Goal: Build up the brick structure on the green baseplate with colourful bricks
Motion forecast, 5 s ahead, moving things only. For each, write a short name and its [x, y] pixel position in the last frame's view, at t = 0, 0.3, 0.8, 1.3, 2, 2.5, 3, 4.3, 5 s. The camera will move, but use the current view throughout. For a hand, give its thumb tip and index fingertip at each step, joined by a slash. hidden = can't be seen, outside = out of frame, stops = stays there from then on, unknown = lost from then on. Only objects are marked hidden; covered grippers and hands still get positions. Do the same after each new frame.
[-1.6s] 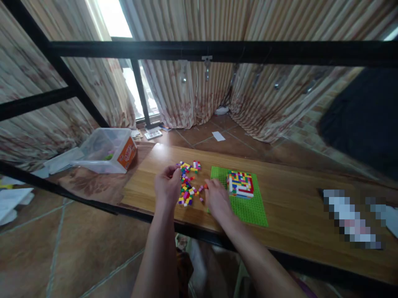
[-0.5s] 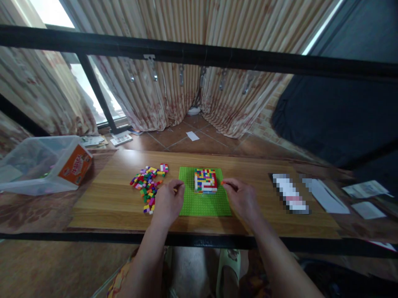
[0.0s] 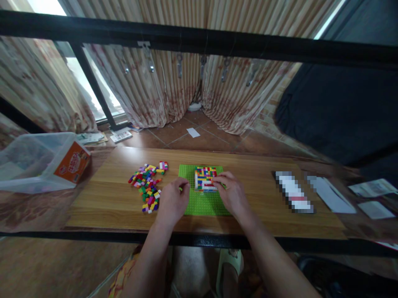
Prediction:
left hand: [187, 185]/[191, 185] [185, 186]/[190, 186] [184, 185]/[188, 185] [184, 185]/[186, 185] [142, 174]/[144, 172] [107, 173]/[109, 174] [85, 175]/[92, 176] [94, 172]/[99, 173] [159, 175]/[164, 175]
right hand: [215, 181]/[210, 183] [214, 182]/[210, 183] [213, 175]/[215, 172] [211, 176]/[212, 173] [202, 181]/[198, 179] [168, 190]/[164, 188] [169, 177]/[157, 173] [151, 189]/[150, 180] [162, 179]/[165, 178]

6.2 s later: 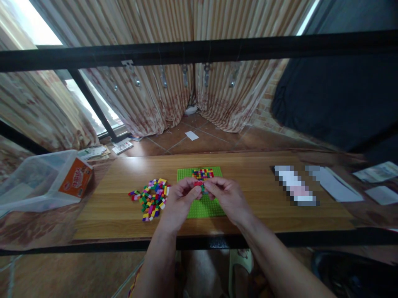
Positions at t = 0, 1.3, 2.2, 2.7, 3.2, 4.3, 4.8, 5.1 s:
red brick: [199, 184] [180, 183] [178, 184] [180, 187] [182, 185] [190, 188] [184, 185] [175, 183]
small pink brick: [203, 187] [207, 185] [196, 185] [196, 185] hidden hidden hidden hidden
small green brick: hidden hidden hidden hidden hidden [195, 190] [200, 184] [206, 185]
left hand: [204, 187]/[202, 186] [186, 183]/[184, 184] [184, 186]/[184, 186] [185, 187]/[184, 187] [188, 188]/[186, 186] [198, 193]/[196, 190] [190, 190]/[187, 187] [180, 187]/[179, 185]
right hand: [203, 182]/[203, 189] [207, 185]/[206, 187] [196, 186]/[195, 191] [195, 186]/[194, 191] [201, 182]/[198, 181] [194, 190]/[194, 191] [200, 185]/[199, 183] [207, 187]/[205, 186]

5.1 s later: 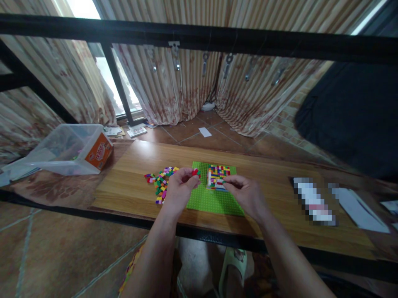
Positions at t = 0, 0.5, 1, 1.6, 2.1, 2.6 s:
small green brick: [223, 181] [213, 185] [212, 187] hidden hidden hidden
right hand: [224, 183]/[221, 181] [216, 186]/[210, 187] [214, 185]/[209, 187] [215, 186]/[209, 187] [214, 186]/[208, 184] [219, 182]/[218, 179]

